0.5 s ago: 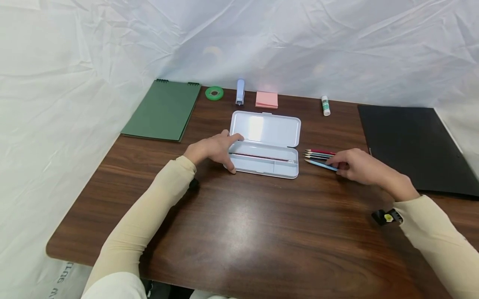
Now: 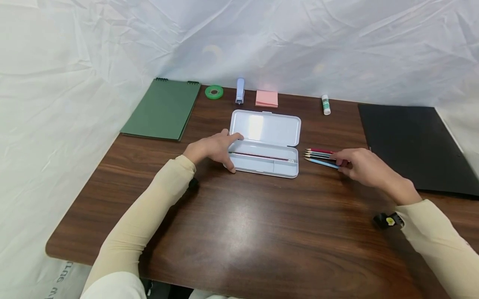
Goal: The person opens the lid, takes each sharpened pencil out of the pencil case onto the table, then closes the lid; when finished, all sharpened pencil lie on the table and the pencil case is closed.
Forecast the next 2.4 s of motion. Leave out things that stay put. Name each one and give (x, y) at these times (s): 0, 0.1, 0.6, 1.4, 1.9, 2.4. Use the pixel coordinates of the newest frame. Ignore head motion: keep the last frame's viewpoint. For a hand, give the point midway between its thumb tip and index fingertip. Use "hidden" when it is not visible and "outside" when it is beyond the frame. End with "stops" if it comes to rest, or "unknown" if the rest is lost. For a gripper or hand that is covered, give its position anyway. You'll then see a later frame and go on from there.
right hand: (340, 165) (341, 164) (341, 161) (342, 161) (326, 152) (282, 151)

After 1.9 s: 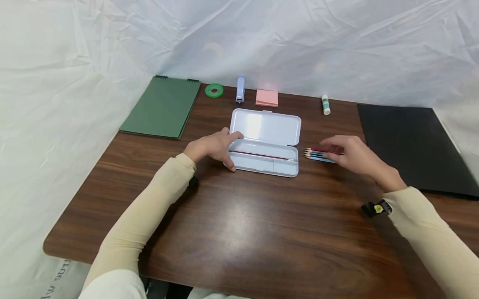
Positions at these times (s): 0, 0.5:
right hand: (326, 152) (283, 150)

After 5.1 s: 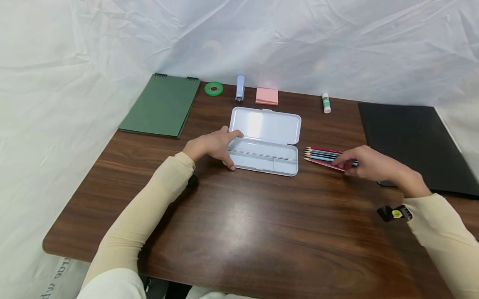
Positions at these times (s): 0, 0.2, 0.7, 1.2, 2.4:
right hand: (344, 170) (345, 169) (345, 168) (344, 164) (324, 147)

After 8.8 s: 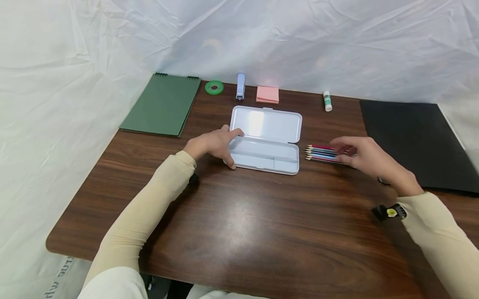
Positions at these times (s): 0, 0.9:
right hand: (336, 151) (265, 153)

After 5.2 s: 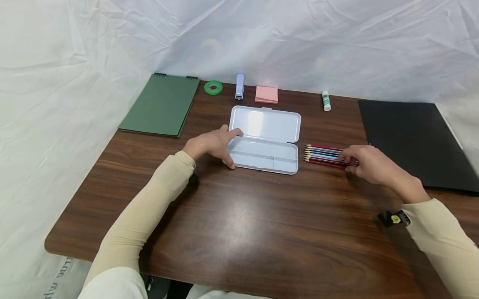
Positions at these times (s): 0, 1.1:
right hand: (348, 166) (300, 118)

